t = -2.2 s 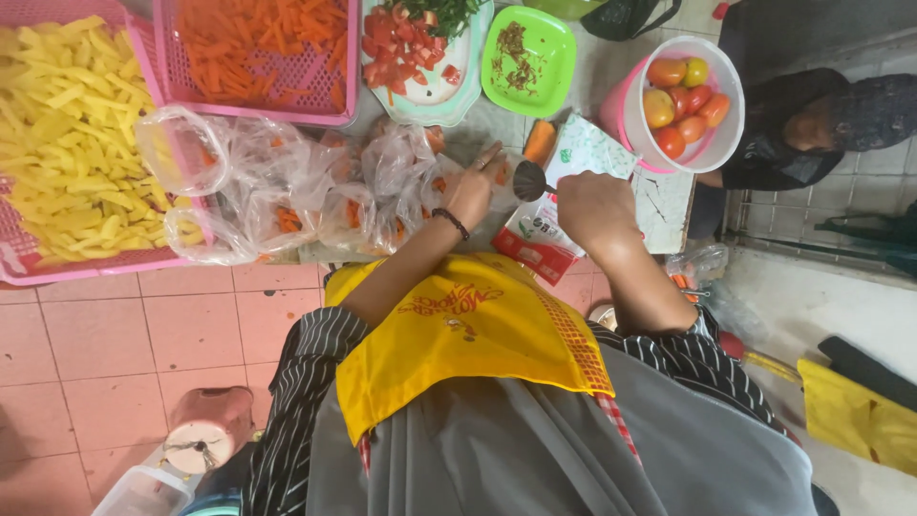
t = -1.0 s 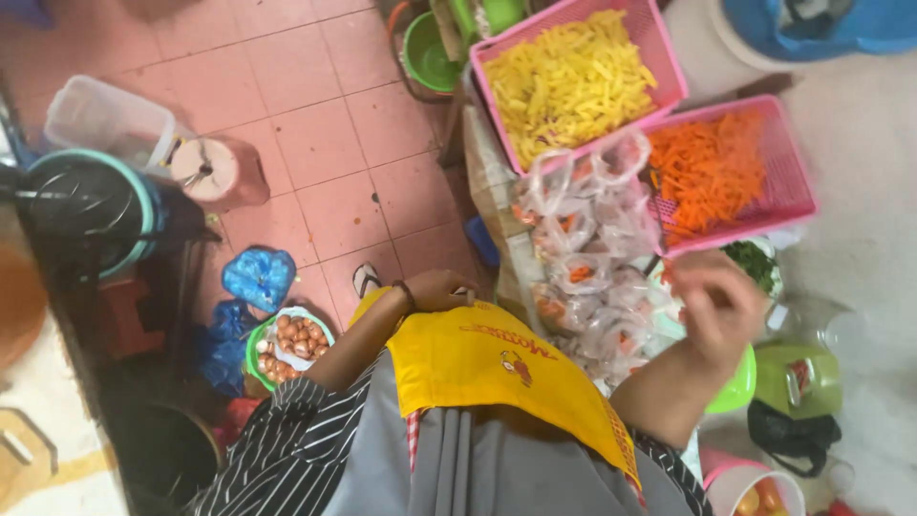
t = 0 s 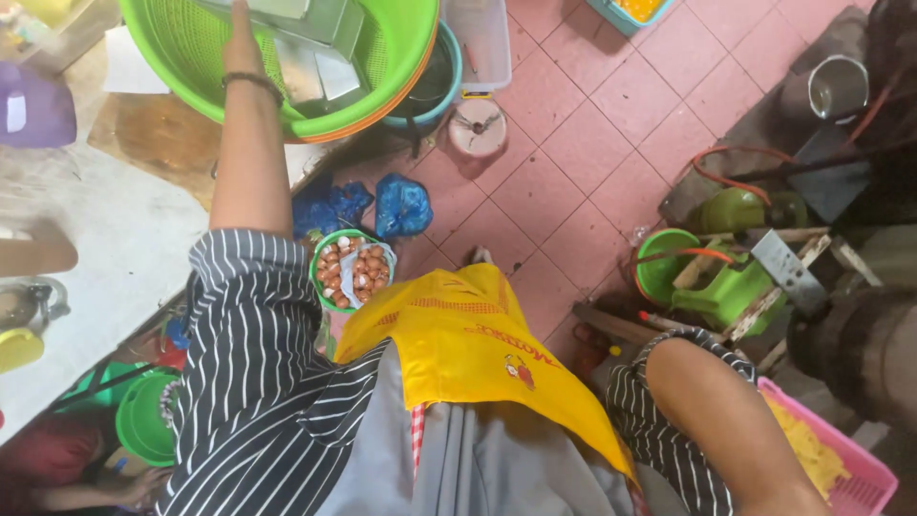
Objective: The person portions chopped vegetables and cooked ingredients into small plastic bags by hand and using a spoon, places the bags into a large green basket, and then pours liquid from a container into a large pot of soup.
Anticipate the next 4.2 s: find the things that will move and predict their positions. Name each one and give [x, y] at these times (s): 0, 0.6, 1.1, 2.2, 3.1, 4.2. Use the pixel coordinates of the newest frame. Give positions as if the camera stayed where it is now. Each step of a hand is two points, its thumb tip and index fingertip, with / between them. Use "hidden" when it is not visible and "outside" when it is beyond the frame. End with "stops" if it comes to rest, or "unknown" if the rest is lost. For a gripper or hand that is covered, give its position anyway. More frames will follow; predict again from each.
large green plastic basket: [279, 36] [287, 17] outside outside outside [626, 322]
large orange plastic basket: [358, 126] [358, 126] [358, 126] [269, 57] [273, 3] hidden
stacked metal loaf tins: [294, 17] [274, 2] outside outside [291, 34] hidden
narrow metal loaf tins: [318, 75] [318, 76] [311, 70] outside [303, 83] hidden
left hand: [236, 1]/[245, 30] [153, 44]/[132, 33] [146, 53]/[129, 48] [196, 99]/[165, 65] [190, 56]/[133, 39] [559, 264]/[606, 232]

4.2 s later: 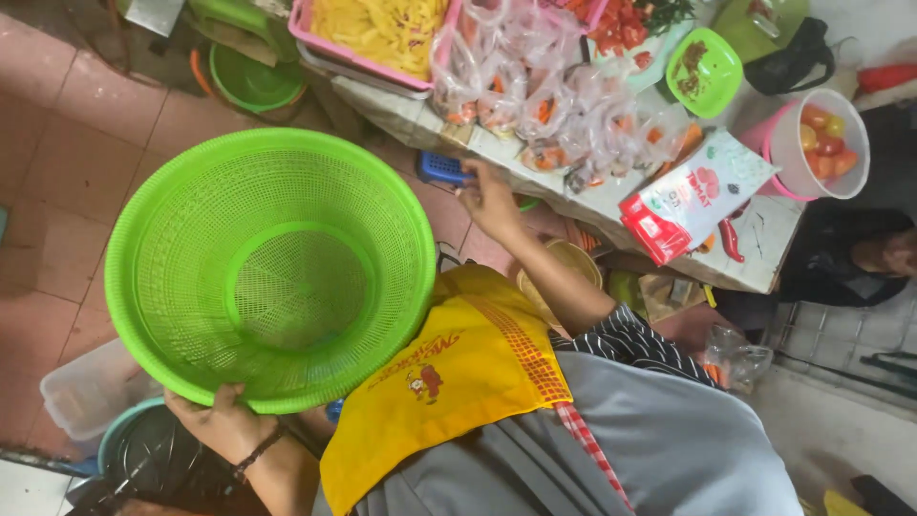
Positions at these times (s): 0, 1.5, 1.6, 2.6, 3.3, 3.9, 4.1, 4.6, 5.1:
large green plastic basket: [272, 269] [360, 221] [356, 220] [358, 235] [372, 230] [372, 228] stops
small clear bag of vegetables: [456, 89] [383, 171] [383, 170] [390, 186] [394, 194] stops
bunch of clear vegetable bags: [487, 57] [487, 57] [487, 57] [481, 30] [391, 154] [372, 202] stops
small clear bag with carrots: [545, 110] [545, 110] [545, 110] [545, 110] [545, 110] [545, 110] [545, 110] [539, 94] [515, 69]
left hand: [232, 394]/[170, 365] [337, 329]/[274, 302] [337, 332]/[272, 304] [332, 341]/[278, 314] [336, 323]/[281, 294] [338, 328]/[285, 297] [332, 321]/[289, 290] stops
right hand: [460, 196]/[462, 165] [406, 168]/[398, 156] [405, 160]/[396, 145] [495, 19]/[485, 16] [418, 147]/[410, 134] [444, 124]/[428, 89] [540, 71]/[527, 56] [557, 63]/[547, 59] [551, 50]/[544, 41]

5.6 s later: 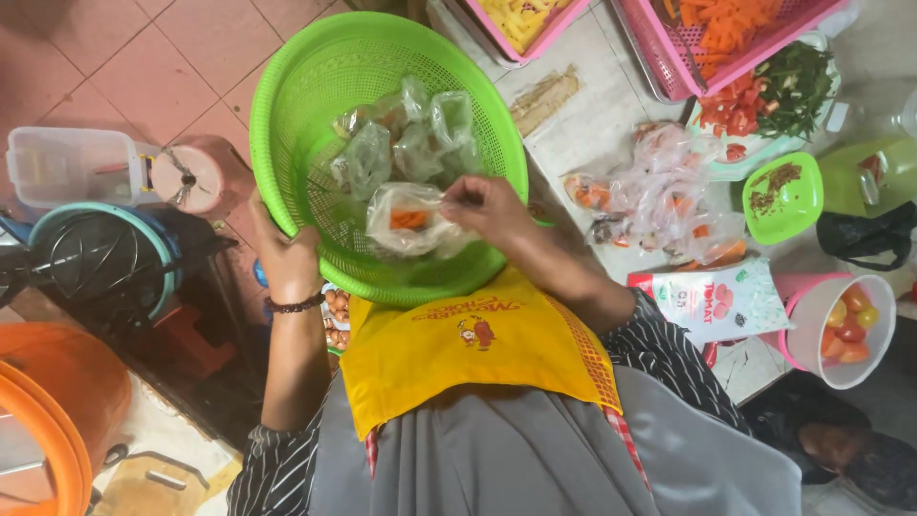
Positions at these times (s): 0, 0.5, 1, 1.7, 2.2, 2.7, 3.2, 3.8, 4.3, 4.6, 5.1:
large green plastic basket: [388, 161] [384, 155] [412, 157] [416, 166] [426, 158] [428, 156] [395, 158] [378, 159] [382, 171] [386, 171] [365, 160]
bunch of clear vegetable bags: [398, 140] [403, 135] [446, 132] [450, 139] [461, 134] [464, 132] [421, 134] [364, 147] [419, 142] [431, 143] [382, 129]
small clear bag with carrots: [411, 219] [426, 208] [451, 211] [456, 214] [463, 209] [465, 209] [438, 208] [436, 213] [434, 218] [433, 222] [408, 207]
bunch of clear vegetable bags: [623, 175] [623, 175] [623, 175] [632, 175] [628, 131] [602, 138] [605, 136] [436, 175] [363, 225] [365, 225] [346, 219]
bunch of clear vegetable bags: [659, 215] [659, 215] [659, 215] [659, 215] [659, 215] [659, 215] [659, 215] [659, 215] [659, 215] [645, 211] [641, 175]
left hand: [310, 237]/[274, 179] [305, 247]/[261, 182] [332, 242]/[306, 181] [337, 246]/[310, 188] [347, 239]/[320, 179] [346, 239]/[324, 181] [317, 246]/[283, 186] [311, 245]/[265, 187] [310, 274]/[274, 210] [316, 280]/[282, 218] [300, 269]/[252, 215]
right hand: [447, 219]/[447, 209] [493, 208]/[492, 185] [673, 199]/[709, 150] [651, 139]/[649, 143] [641, 109]/[655, 83] [591, 138]/[619, 67] [621, 121]/[616, 114] [466, 152]/[476, 129] [402, 255]/[390, 208] [613, 195]/[667, 156] [664, 174]/[671, 187]

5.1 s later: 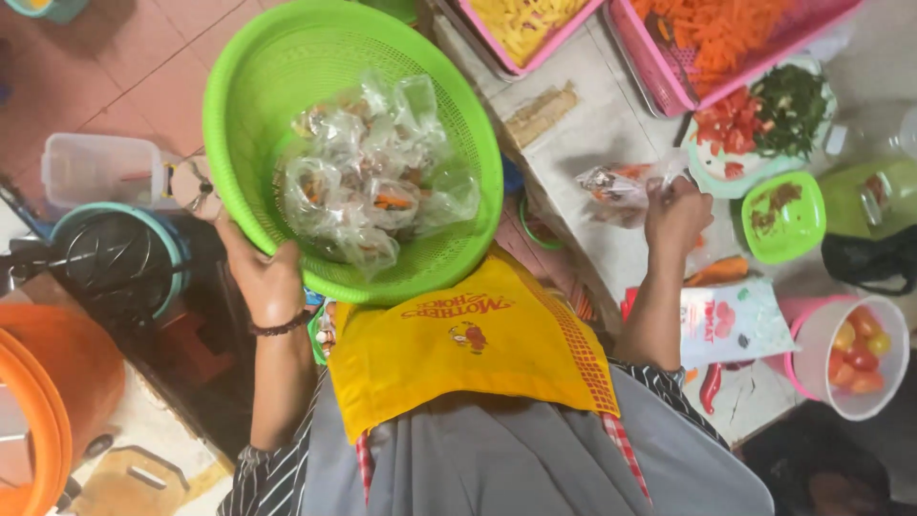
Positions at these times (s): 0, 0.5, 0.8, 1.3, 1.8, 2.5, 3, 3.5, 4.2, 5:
large green plastic basket: [352, 151] [357, 153] [314, 157] [207, 126] [73, 54] outside outside outside outside outside
small clear bag with carrots: [394, 201] [395, 202] [359, 194] [254, 153] [127, 79] outside outside outside outside outside
bunch of clear vegetable bags: [332, 208] [337, 216] [297, 215] [195, 176] [64, 108] outside outside outside outside outside
bunch of clear vegetable bags: [630, 186] [339, 81] [300, 138] [218, 119] [118, 65] outside outside outside outside outside
left hand: [284, 252]/[241, 195] [298, 249]/[240, 195] [266, 262]/[203, 216] [118, 204]/[48, 173] outside outside outside outside outside outside
right hand: [653, 185]/[660, 199] [359, 78]/[383, 82] [321, 122]/[289, 83] [356, 117]/[363, 96] [231, 43]/[255, 19] outside outside outside outside outside

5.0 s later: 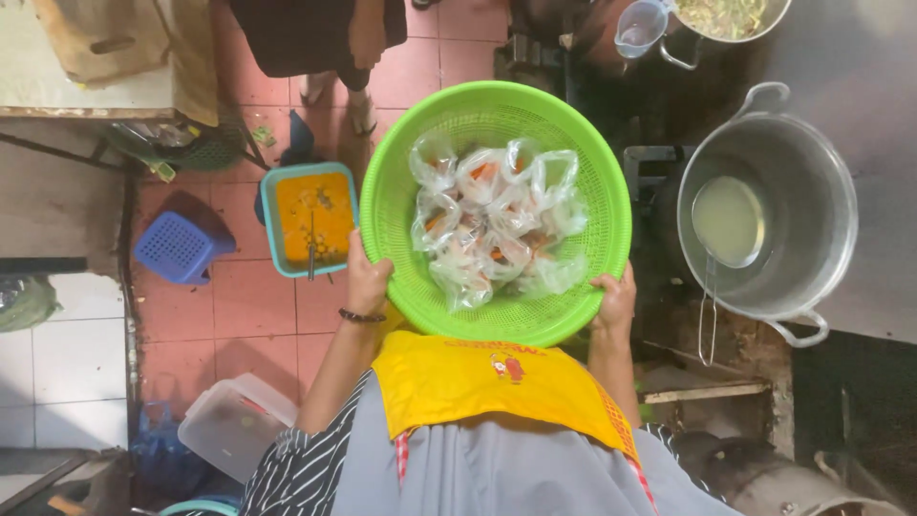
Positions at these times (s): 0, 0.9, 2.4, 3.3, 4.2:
large green plastic basket: [496, 215] [496, 120] outside [120, 23] outside
small clear bag with carrots: [500, 257] [493, 123] outside outside hidden
bunch of clear vegetable bags: [449, 251] [444, 109] outside outside hidden
bunch of clear vegetable bags: [476, 172] [478, 37] outside outside outside
left hand: [387, 267]/[367, 222] [387, 98]/[375, 60] outside [81, 9]/[15, 6] outside
right hand: [594, 284]/[615, 249] [584, 165]/[606, 139] outside outside outside

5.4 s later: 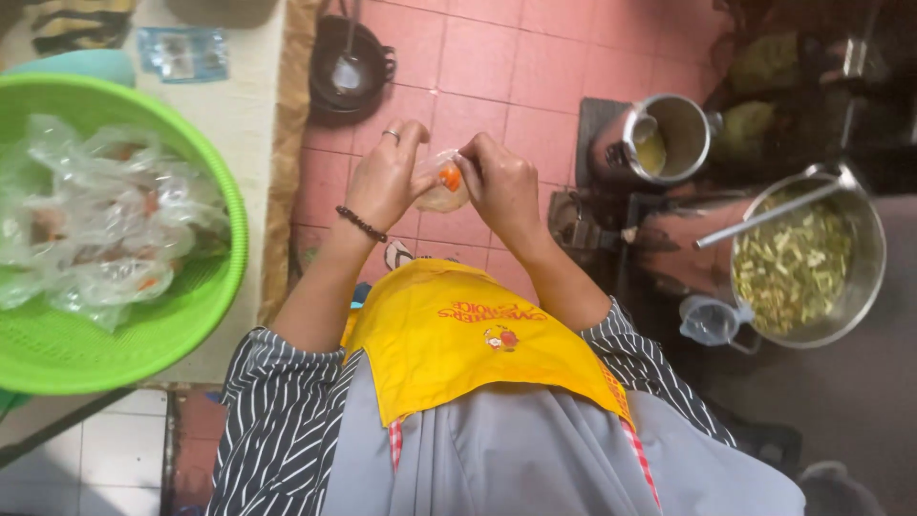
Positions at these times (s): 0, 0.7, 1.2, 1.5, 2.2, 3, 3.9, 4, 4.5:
small clear bag with carrots: [443, 182] [587, 235] [609, 193] [610, 181] [650, 196] [660, 204] [649, 208] [653, 207] [682, 199]
clear plastic measuring cup: [709, 321] [709, 321] [712, 316] [708, 310] [723, 263] [745, 278] [764, 284] [782, 281] [808, 272]
left hand: [431, 183]/[424, 147] [566, 211]/[565, 213] [603, 167]/[602, 172] [602, 155]/[602, 160] [639, 171]/[641, 176] [650, 183]/[651, 189] [637, 185]/[638, 192] [643, 185]/[643, 192] [677, 182]/[672, 184]
right hand: [457, 164]/[464, 162] [627, 248]/[624, 231] [772, 311]/[776, 292] [772, 309]/[775, 300] [771, 289]/[781, 285] [791, 299]/[796, 301] [807, 302]/[815, 310] [819, 301]/[830, 307] [853, 284]/[856, 279]

